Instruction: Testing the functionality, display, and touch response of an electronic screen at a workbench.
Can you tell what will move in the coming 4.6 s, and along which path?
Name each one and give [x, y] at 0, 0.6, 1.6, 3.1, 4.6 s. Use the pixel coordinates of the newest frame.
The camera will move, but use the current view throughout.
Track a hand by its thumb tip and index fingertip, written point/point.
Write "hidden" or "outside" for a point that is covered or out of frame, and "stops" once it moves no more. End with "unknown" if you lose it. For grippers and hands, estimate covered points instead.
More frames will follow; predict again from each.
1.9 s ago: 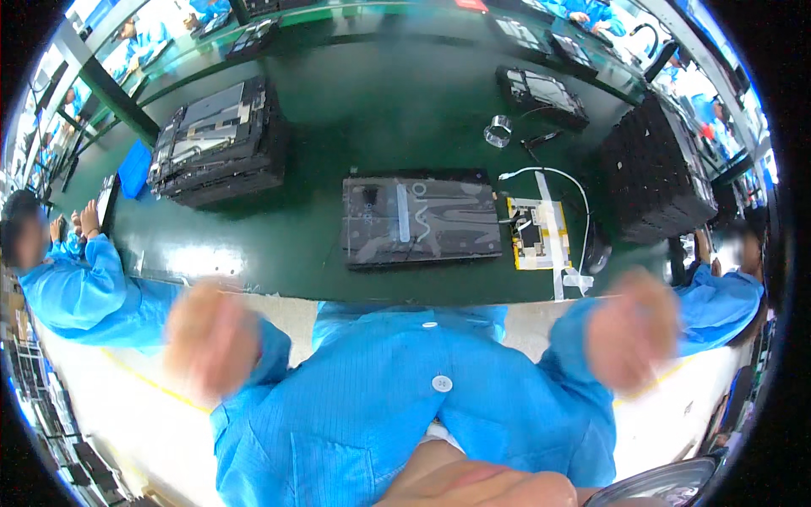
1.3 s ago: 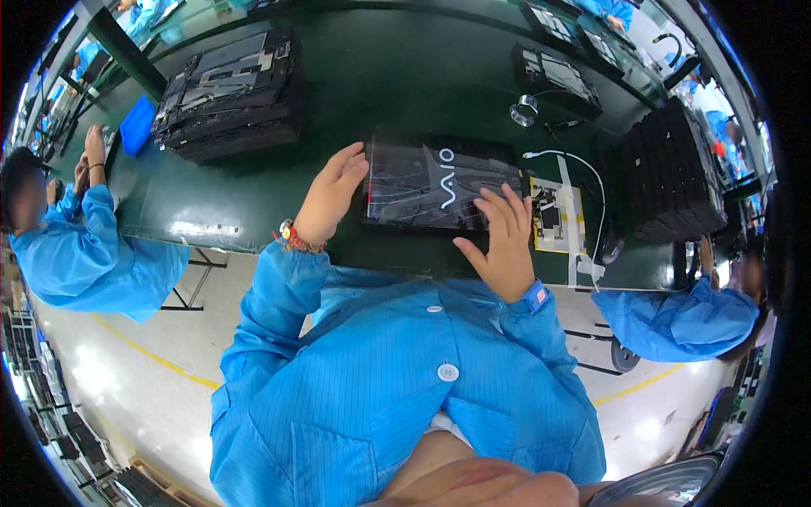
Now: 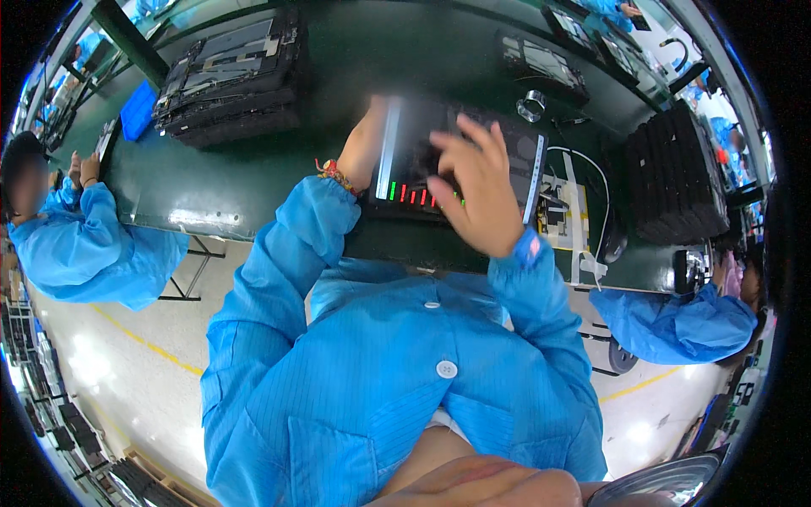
VAIO tablet screen with protective film: [456, 162] [454, 172] [429, 143] [459, 149] [459, 136]
left hand: [375, 98]/[406, 112] [384, 123]/[393, 114] [315, 96]/[356, 96] [394, 116]/[399, 76] [366, 72]/[394, 68]
right hand: [432, 187]/[448, 170] [397, 193]/[385, 180] [411, 87]/[395, 76] [437, 143]/[420, 114] [476, 267]/[458, 252]

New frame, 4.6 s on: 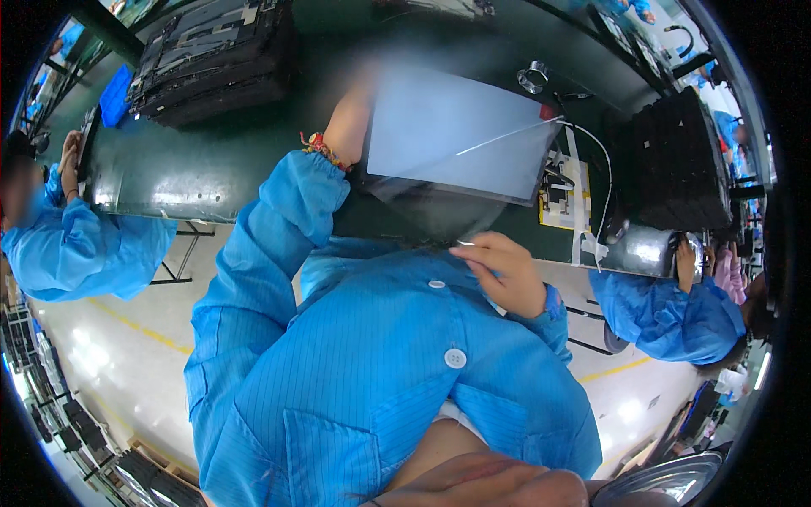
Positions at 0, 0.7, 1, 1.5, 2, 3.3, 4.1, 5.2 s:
VAIO tablet screen with protective film: [459, 136] [449, 134] [441, 125] [453, 115] [442, 117] [449, 114] [446, 117] [442, 110]
left hand: [367, 72]/[394, 68] [352, 74]/[384, 70] [335, 69]/[365, 60] [346, 53]/[377, 46] [340, 52]/[381, 54] [344, 47]/[382, 39] [339, 47]/[381, 43] [334, 48]/[366, 52]
right hand: [476, 266]/[459, 252] [445, 169]/[431, 130] [503, 170]/[494, 157] [519, 166]/[514, 155] [378, 41]/[362, 22] [492, 148]/[494, 99] [534, 203]/[538, 201] [532, 207]/[537, 217]

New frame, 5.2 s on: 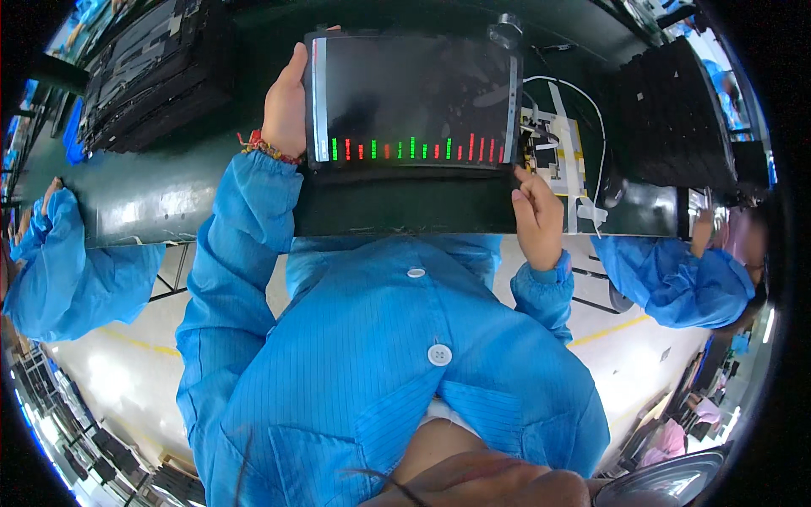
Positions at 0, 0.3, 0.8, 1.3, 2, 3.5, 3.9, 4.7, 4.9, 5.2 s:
VAIO tablet screen with protective film: [413, 99] [411, 101] [413, 100] [398, 106] [394, 107] [380, 111] [399, 109] [415, 100] [423, 98] [412, 102]
white cable: [594, 106] [594, 106] [594, 106] [594, 106] [602, 98] [611, 106] [592, 94] [582, 92] stops
black computer mouse: [612, 189] [612, 189] [612, 189] [612, 189] [612, 189] [612, 189] [613, 182] [615, 168] [620, 175] [613, 148]
left hand: [295, 51]/[329, 49] [296, 48]/[332, 38] [299, 48]/[336, 37] [284, 54]/[319, 43] [281, 55]/[316, 43] [272, 59]/[304, 45] [285, 61]/[309, 63] [309, 44]/[344, 41] [315, 42]/[352, 37] [305, 47]/[338, 44]
right hand: [517, 189]/[523, 199] [485, 193]/[494, 195] [448, 193]/[456, 191] [543, 58]/[543, 49] [536, 73]/[535, 66] [510, 124]/[508, 113] [522, 121]/[516, 108] [612, 154]/[620, 146] [611, 161]/[621, 150] [604, 140]/[611, 127]

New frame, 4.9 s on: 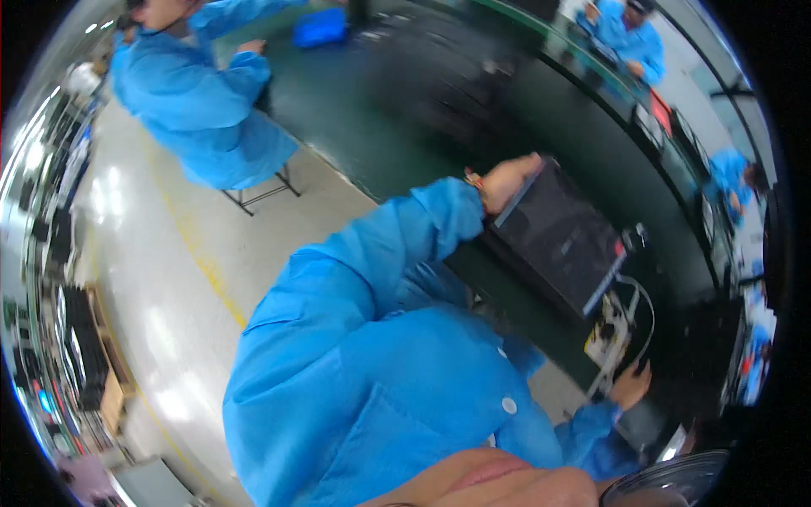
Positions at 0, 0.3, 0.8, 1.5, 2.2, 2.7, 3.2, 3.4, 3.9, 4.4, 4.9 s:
black computer mouse: [637, 374] [646, 345] [638, 374] [638, 374] [638, 374] [651, 338] [637, 364] [640, 355] [635, 376] stops
left hand: [536, 154]/[553, 169] [522, 149]/[537, 163] [521, 148]/[534, 162] [518, 145]/[534, 162] [516, 144]/[532, 160] [517, 147]/[532, 162] [519, 148]/[535, 163] [518, 146]/[536, 159] [520, 147]/[538, 158] [517, 148]/[535, 160] [512, 147]/[527, 161]
right hand: [637, 361]/[648, 358] [643, 338]/[653, 332] [602, 287]/[609, 273] [622, 279]/[628, 270] [607, 277]/[604, 275] [645, 327]/[656, 323] [635, 358]/[651, 353] [633, 345]/[650, 339] [599, 315]/[607, 297] [604, 291]/[608, 276] [611, 281]/[621, 276]

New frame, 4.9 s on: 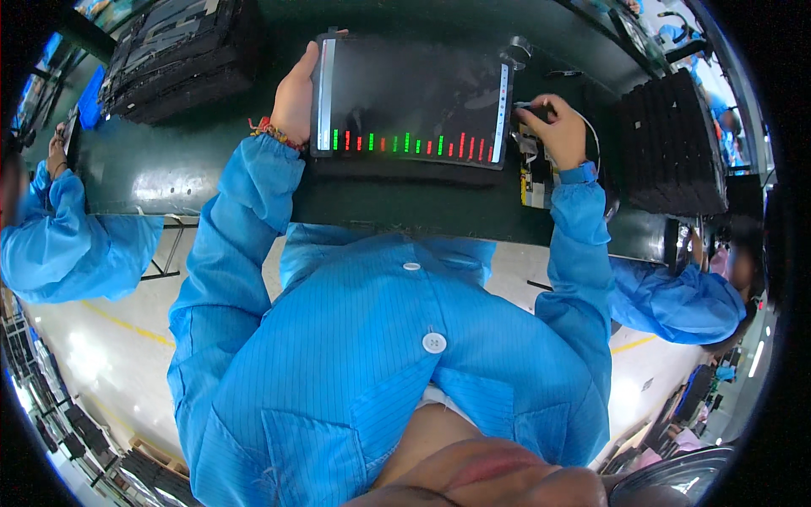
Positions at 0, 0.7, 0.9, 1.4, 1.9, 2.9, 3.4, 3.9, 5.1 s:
VAIO tablet screen with protective film: [413, 100] [413, 100] [409, 99] [408, 107] [399, 111] [400, 110] [390, 104] [396, 106] [414, 103]
white cable: [592, 129] [589, 122] [589, 122] [598, 144] [607, 145] [614, 155] [617, 162] [614, 153] [595, 138]
left hand: [309, 50]/[339, 52] [314, 47]/[346, 42] [310, 51]/[340, 49] [308, 49]/[341, 43] [303, 49]/[335, 40] [304, 47]/[334, 38] [298, 46]/[324, 36] [298, 45]/[326, 36] [313, 46]/[346, 45]
right hand: [521, 117]/[529, 106] [469, 174]/[467, 165] [502, 144]/[503, 138] [522, 108]/[518, 98] [512, 118]/[506, 111] [516, 118]/[513, 111] [507, 120]/[508, 113] [509, 117]/[510, 111] [520, 121]/[526, 99]

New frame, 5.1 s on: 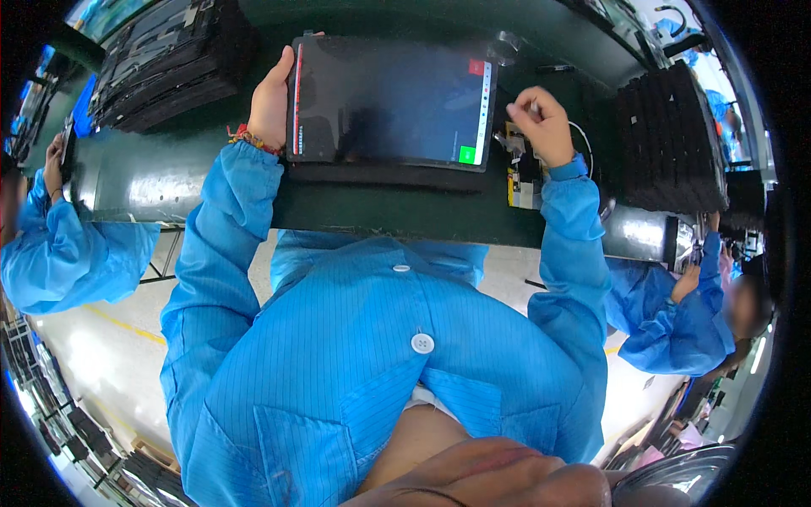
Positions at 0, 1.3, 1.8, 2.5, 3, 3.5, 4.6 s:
VAIO tablet screen with protective film: [393, 104] [389, 108] [388, 107] [389, 108] [402, 137] [400, 121] [399, 120]
white cable: [583, 134] [557, 110] [554, 110] [579, 130] stops
thin black pen-like tool: [555, 68] hidden hidden hidden hidden hidden [539, 151]
left hand: [289, 51]/[323, 48] [288, 50]/[320, 44] [289, 49]/[321, 42] [289, 48]/[321, 42] [307, 166]/[301, 114] [293, 127]/[321, 110] [436, 182]/[451, 132]
right hand: [504, 119]/[511, 95] [542, 133]/[541, 131] [539, 136]/[537, 122] [508, 154]/[517, 122] [548, 138]/[556, 124] [492, 118]/[508, 77] [481, 140]/[491, 138]

